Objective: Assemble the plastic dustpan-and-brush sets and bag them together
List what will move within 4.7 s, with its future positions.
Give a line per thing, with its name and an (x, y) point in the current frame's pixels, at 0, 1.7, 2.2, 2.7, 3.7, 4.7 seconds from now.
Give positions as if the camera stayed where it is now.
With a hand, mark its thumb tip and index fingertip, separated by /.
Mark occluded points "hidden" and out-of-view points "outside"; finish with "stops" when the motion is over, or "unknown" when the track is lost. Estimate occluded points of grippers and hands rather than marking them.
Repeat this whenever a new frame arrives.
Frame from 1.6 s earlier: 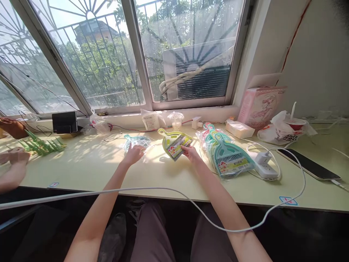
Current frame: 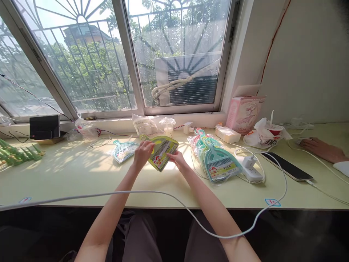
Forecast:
lime green dustpan and brush set: (161, 151) (171, 143) (174, 144) (161, 155) (176, 144) (176, 147)
clear plastic bag: (148, 131) (168, 139) (172, 143) (159, 154) (175, 145) (175, 147)
left hand: (154, 147)/(156, 146) (167, 145)/(169, 141) (157, 148)/(169, 140) (160, 148)/(167, 147) (176, 152)/(172, 145) (175, 155)/(173, 148)
right hand: (164, 154)/(167, 151) (175, 148)/(178, 147) (177, 147)/(180, 145) (166, 159)/(167, 154) (179, 150)/(182, 148) (179, 153)/(182, 152)

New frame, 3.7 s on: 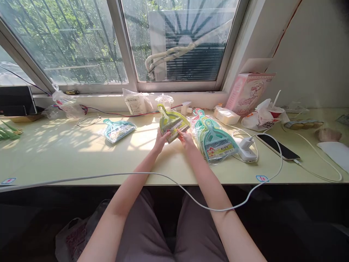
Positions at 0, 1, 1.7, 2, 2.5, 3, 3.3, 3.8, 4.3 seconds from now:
lime green dustpan and brush set: (173, 124) (173, 127) (156, 123) (162, 130) (166, 128) (170, 125) (167, 123) (164, 126) (118, 129)
clear plastic bag: (173, 124) (173, 127) (156, 123) (162, 130) (166, 128) (170, 125) (167, 123) (164, 126) (118, 129)
left hand: (173, 132)/(169, 125) (172, 136)/(169, 128) (152, 132)/(151, 129) (158, 137)/(157, 134) (163, 137)/(165, 134) (166, 136)/(163, 123) (159, 129)/(152, 121) (157, 132)/(154, 129) (112, 135)/(109, 134)
right hand: (176, 130)/(179, 128) (176, 134)/(179, 133) (175, 130)/(172, 126) (174, 128)/(176, 130) (178, 127)/(179, 127) (181, 126)/(183, 125) (178, 125)/(181, 126) (171, 130)/(178, 124) (163, 134)/(161, 134)

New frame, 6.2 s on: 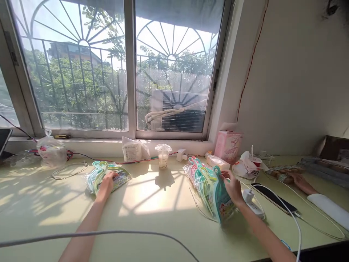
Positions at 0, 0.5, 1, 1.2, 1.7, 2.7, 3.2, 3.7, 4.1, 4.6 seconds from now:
teal dustpan: (224, 198) (188, 184) (165, 187) (156, 174) (154, 179) (161, 178) (165, 177) (149, 178) (164, 179) (141, 172)
teal hand brush: (224, 196) (186, 183) (165, 185) (156, 173) (154, 178) (161, 174) (165, 174) (151, 179) (166, 178) (169, 179)
yellow printed label card: (227, 210) (192, 198) (165, 197) (153, 189) (153, 190) (165, 183) (167, 182) (168, 191) (180, 201) hidden
clear plastic bag: (225, 200) (188, 187) (165, 188) (155, 176) (154, 181) (85, 185) (56, 225) stops
left hand: (114, 177)/(119, 177) (168, 179)/(177, 177) (159, 183)/(159, 178) (146, 178)/(145, 175) (141, 179)/(141, 176) (109, 177)/(110, 175) (102, 185)/(81, 186) (137, 177)/(138, 177) (159, 187)/(158, 179) (129, 177)/(132, 176)
right hand: (220, 173)/(219, 174) (180, 158)/(177, 157) (163, 173)/(164, 167) (154, 190)/(153, 192) (156, 194)/(154, 190) (165, 181)/(168, 179) (168, 181)/(171, 179) (168, 189)/(171, 174) (158, 181)/(163, 171) (167, 173)/(166, 167)

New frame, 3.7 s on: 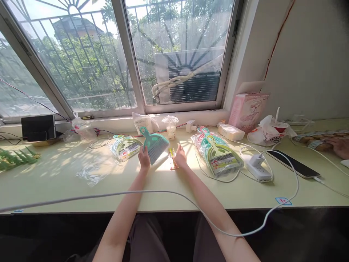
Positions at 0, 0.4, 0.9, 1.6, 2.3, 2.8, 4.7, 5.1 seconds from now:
teal dustpan: (155, 146) (166, 146) (146, 141) (154, 161) (143, 147) (157, 155) hidden (163, 148)
teal hand brush: (156, 147) (168, 145) (169, 145) (178, 160) (176, 164) (161, 154) hidden (164, 145)
yellow printed label card: (173, 156) (182, 164) hidden hidden hidden hidden (166, 156) (169, 151)
left hand: (145, 146)/(147, 146) (163, 153)/(162, 146) (137, 145)/(141, 145) (145, 155)/(143, 157) (131, 148)/(133, 144) (155, 146)/(154, 145) unknown
right hand: (174, 155)/(177, 143) (163, 148)/(168, 140) (169, 141)/(170, 137) (178, 151)/(175, 147) (175, 152)/(174, 151) (170, 145)/(168, 143) (166, 156)/(168, 154) (170, 150)/(174, 151)

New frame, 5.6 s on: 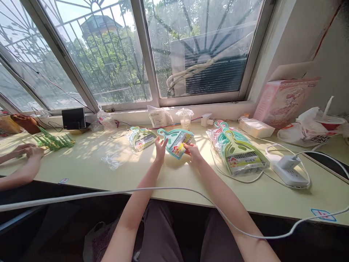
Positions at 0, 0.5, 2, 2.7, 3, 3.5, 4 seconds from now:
teal dustpan: (177, 142) (179, 145) (179, 145) (182, 141) (179, 142) (179, 138) (180, 134)
teal hand brush: (177, 140) (179, 143) (179, 144) (182, 140) (179, 141) (179, 137) (180, 132)
clear plastic bag: (112, 160) (98, 175) (157, 138) (159, 137) (159, 134) (165, 122) (181, 128)
left hand: (166, 140)/(159, 137) (115, 165)/(117, 166) (159, 142)/(161, 137) (159, 143)/(163, 143) (159, 142)/(162, 140) (172, 144)/(172, 138) (170, 137)/(176, 136)

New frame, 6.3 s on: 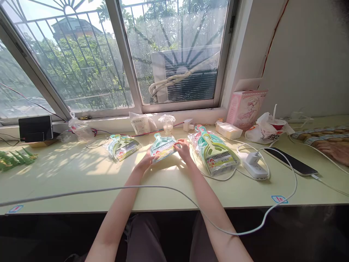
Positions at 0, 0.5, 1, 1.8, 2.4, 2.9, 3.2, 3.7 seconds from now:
teal dustpan: (163, 146) (166, 143) (165, 142) (140, 148) (123, 147) stops
teal hand brush: (163, 145) (166, 142) (165, 141) (140, 146) (123, 145) stops
yellow printed label card: (164, 153) (167, 150) (166, 149) (143, 154) (127, 152) stops
clear plastic bag: (163, 146) (166, 143) (165, 142) (140, 148) (123, 147) stops
bagged lime green dustpan and brush set: (218, 156) (218, 156) (218, 156) (218, 156) (218, 156) (218, 156) (217, 156) (191, 144)
left hand: (160, 156)/(156, 144) (161, 152)/(150, 141) (158, 150)/(156, 147) (138, 154)/(132, 152) (120, 152)/(105, 151) (157, 152)/(158, 147) (159, 152)/(161, 151) (156, 147)/(161, 149)

